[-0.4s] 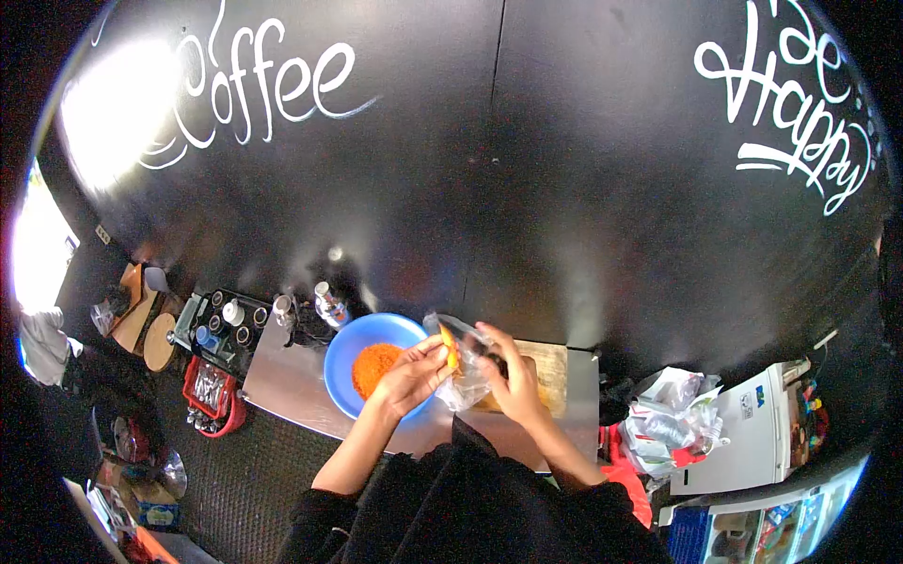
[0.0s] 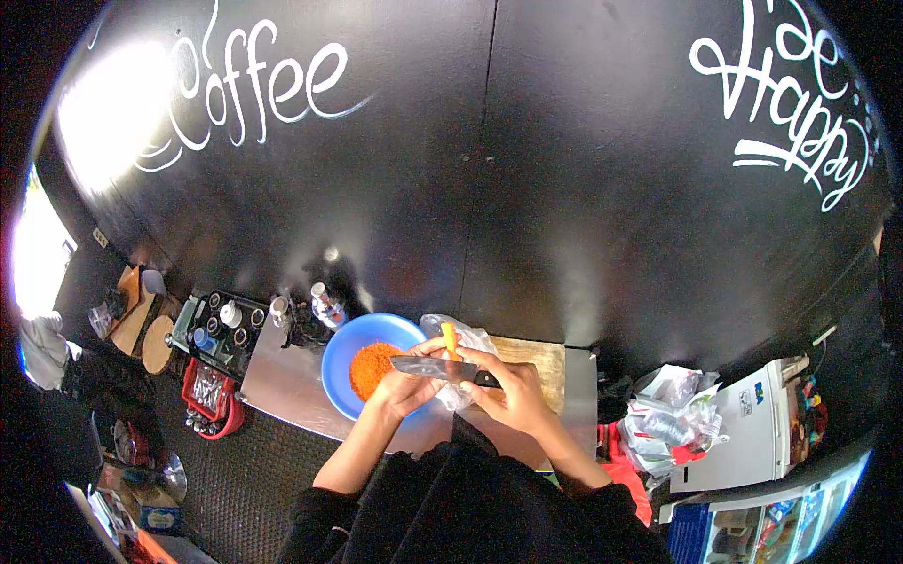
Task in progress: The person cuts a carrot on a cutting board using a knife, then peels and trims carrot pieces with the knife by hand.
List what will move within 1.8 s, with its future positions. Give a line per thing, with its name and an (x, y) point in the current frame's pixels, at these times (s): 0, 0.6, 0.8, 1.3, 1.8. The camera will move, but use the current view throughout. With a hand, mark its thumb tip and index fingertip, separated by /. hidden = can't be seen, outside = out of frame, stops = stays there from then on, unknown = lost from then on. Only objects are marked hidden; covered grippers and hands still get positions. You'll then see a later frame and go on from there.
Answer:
black-handled kitchen knife: (446, 371) (445, 365) (450, 368) (464, 360) (464, 371)
left hand: (437, 348)/(454, 337) (433, 355)/(450, 341) (438, 353)/(455, 337) (449, 363)/(455, 343) (445, 353)/(468, 342)

